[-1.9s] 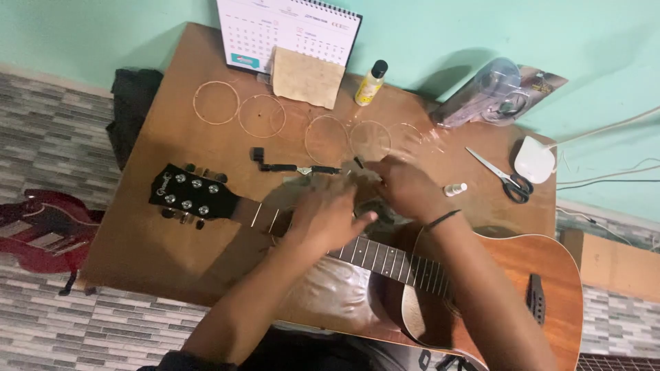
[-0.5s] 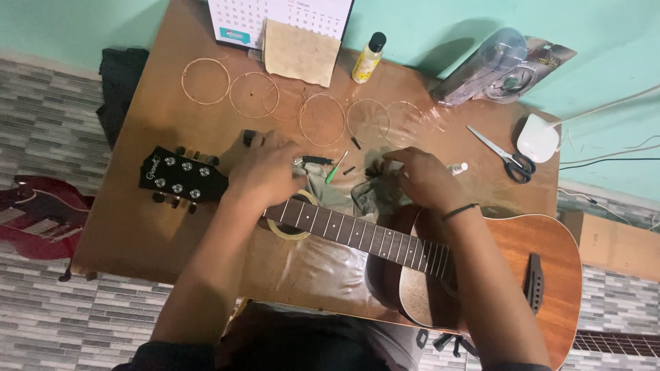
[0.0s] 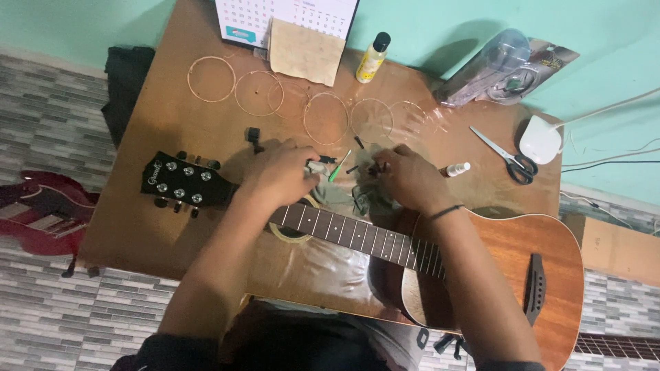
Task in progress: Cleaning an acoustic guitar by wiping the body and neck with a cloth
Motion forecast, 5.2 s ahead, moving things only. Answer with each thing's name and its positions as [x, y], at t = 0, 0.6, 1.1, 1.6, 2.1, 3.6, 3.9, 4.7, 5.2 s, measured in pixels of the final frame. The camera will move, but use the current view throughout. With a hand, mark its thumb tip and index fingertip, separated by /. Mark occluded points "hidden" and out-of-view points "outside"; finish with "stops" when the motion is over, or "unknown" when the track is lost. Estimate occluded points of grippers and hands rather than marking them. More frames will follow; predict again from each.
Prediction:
black string winder: [255, 140] [255, 140] [218, 141] [288, 163] [396, 197] [481, 168] [490, 171] [489, 184] [489, 184]
black cutter with metal tip: [323, 160] [323, 160] [291, 157] [300, 148] [409, 161] [468, 166] stops
left hand: [319, 175]/[317, 160] [305, 176]/[300, 160] [259, 154]/[268, 157] [271, 151]/[274, 155] [347, 140]/[347, 122] [457, 166]/[458, 157] [463, 167]/[464, 146] [320, 246]/[317, 209] [354, 261]/[346, 212]
right hand: [385, 174]/[378, 160] [369, 193]/[360, 181] [325, 171]/[313, 157] [398, 160]/[389, 155] [402, 147]/[397, 124] [472, 171]/[468, 158] [482, 173]/[479, 153] [351, 279]/[375, 234] [350, 276]/[391, 229]

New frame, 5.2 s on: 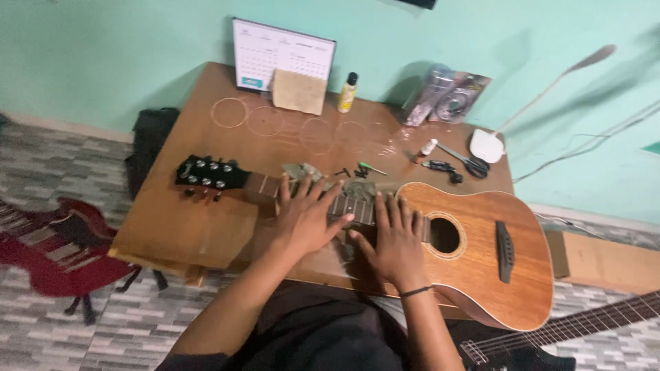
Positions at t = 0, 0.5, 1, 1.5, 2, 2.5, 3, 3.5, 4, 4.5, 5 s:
small brown spray bottle with white nozzle: [425, 151] [425, 151] [434, 136] [483, 179] [483, 254] [487, 262] [473, 268] [480, 251] [518, 241] [565, 248] [573, 316]
left hand: [351, 216]/[341, 183] [363, 189]/[335, 203] [361, 190]/[358, 176] [384, 221]/[379, 228] [389, 273]/[408, 269] [404, 252]/[402, 252] [352, 179]/[332, 188] [349, 180]/[333, 187] [346, 185]/[331, 184] [351, 184]/[332, 183] [351, 187]/[333, 183]
right hand: [349, 235]/[378, 195] [433, 163]/[443, 156] [428, 137]/[431, 134] [482, 188]/[469, 178] [514, 238]/[471, 261] [501, 245]/[475, 270] [476, 253]/[465, 281] [486, 235]/[472, 264] [529, 220]/[510, 248] [583, 232]/[558, 253] [588, 300]/[559, 319]

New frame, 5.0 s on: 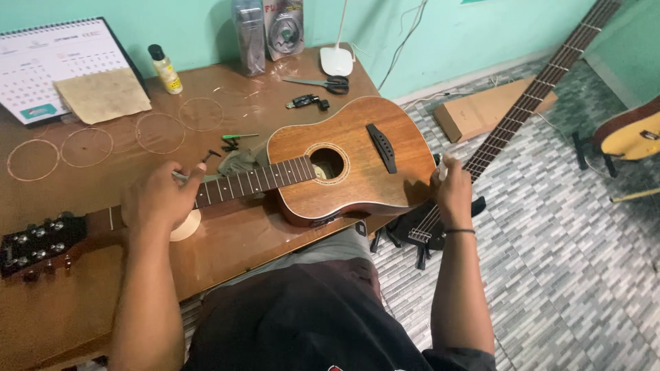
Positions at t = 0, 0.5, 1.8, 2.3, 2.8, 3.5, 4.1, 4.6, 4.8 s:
small brown spray bottle with white nozzle: [441, 173] [406, 209] [269, 195] [201, 226] [137, 238] [70, 250] [168, 221] [275, 93] [277, 95]
left hand: [204, 171]/[188, 177] [200, 171]/[183, 174] [133, 233]/[130, 262] [131, 234]/[132, 245] [136, 237]/[131, 237] [108, 237]/[119, 251] [137, 239]/[127, 248] [137, 185]/[129, 183] [153, 173]/[142, 179]
right hand: [446, 154]/[434, 182] [391, 204]/[401, 192] [253, 178]/[270, 209] [189, 204]/[199, 236] [114, 221]/[137, 247] [24, 247]/[75, 264] [155, 194]/[169, 232] [263, 111]/[269, 98] [277, 103]/[271, 91]

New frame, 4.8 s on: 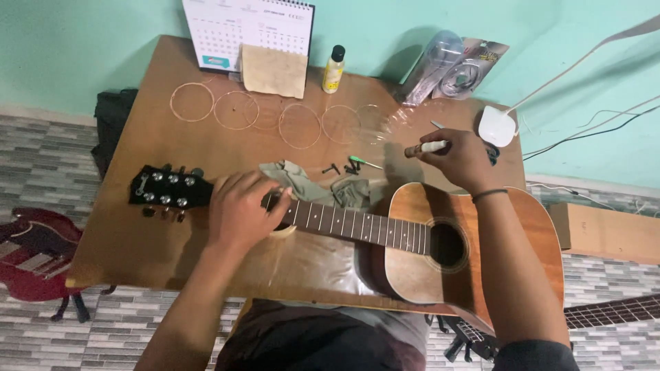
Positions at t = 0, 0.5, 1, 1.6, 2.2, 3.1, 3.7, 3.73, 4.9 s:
grey-green wiping cloth: [351, 193] [351, 193] [351, 193] [347, 178] [372, 304] [392, 239] [405, 277] [413, 282] [404, 199]
left hand: [290, 188]/[278, 187] [302, 225]/[284, 192] [302, 225]/[283, 194] [315, 224]/[286, 181] [348, 311]/[349, 298] [360, 243]/[353, 220] [354, 246]/[357, 217] stops
right hand: [422, 157]/[423, 143] [415, 161]/[412, 145] [362, 145]/[362, 135] [356, 181]/[354, 175] [372, 318]/[368, 303] [360, 265]/[392, 218] [345, 313]/[396, 265] [355, 310]/[407, 266] [374, 202]/[407, 170]

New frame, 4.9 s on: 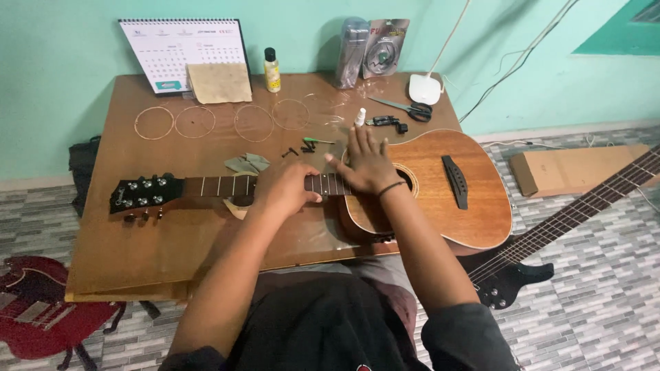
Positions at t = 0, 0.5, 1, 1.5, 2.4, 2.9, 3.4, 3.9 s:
grey-green wiping cloth: [353, 155] [406, 148] [364, 156] [372, 153] [387, 212] [442, 218] [413, 209] [430, 154]
left hand: [317, 200]/[316, 178] [316, 198]/[315, 176] [316, 198]/[315, 176] [314, 198]/[315, 175] [314, 197]/[314, 175] [330, 202]/[321, 175] [375, 199]/[367, 175] [376, 192]/[372, 171]
right hand: [324, 158]/[350, 131] [381, 150]/[398, 129] [368, 151]/[370, 128] [353, 177]/[366, 153] [351, 259]/[378, 213] [393, 254]/[427, 220] [366, 251]/[405, 211] [399, 178]/[424, 157]

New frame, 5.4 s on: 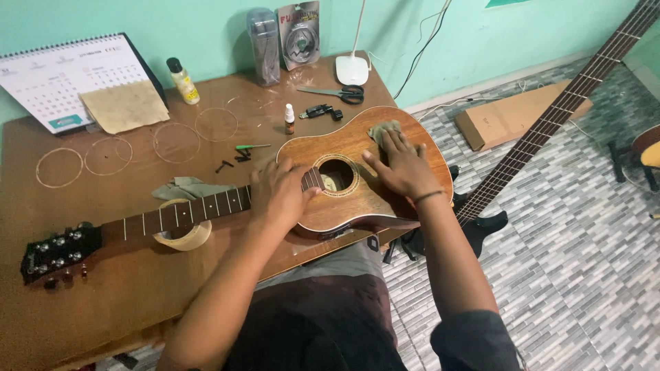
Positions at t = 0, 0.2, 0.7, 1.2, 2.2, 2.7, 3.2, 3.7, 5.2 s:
grey-green wiping cloth: [386, 134] [393, 148] [435, 194] [310, 202] [426, 187] [427, 146] [366, 121] [421, 198] [285, 184]
left hand: [316, 190]/[309, 170] [316, 190]/[308, 171] [353, 240]/[343, 190] [288, 254]/[283, 172] [365, 226]/[358, 190] [367, 223]/[358, 190] [365, 222]/[357, 192] [367, 226]/[361, 187] [256, 210]/[241, 184]
right hand: [361, 153]/[381, 132] [366, 173]/[388, 144] [406, 219]/[431, 193] [289, 263]/[293, 231] [395, 224]/[415, 187] [384, 174]/[414, 150] [338, 135]/[348, 119] [376, 242]/[406, 201] [258, 244]/[282, 191]

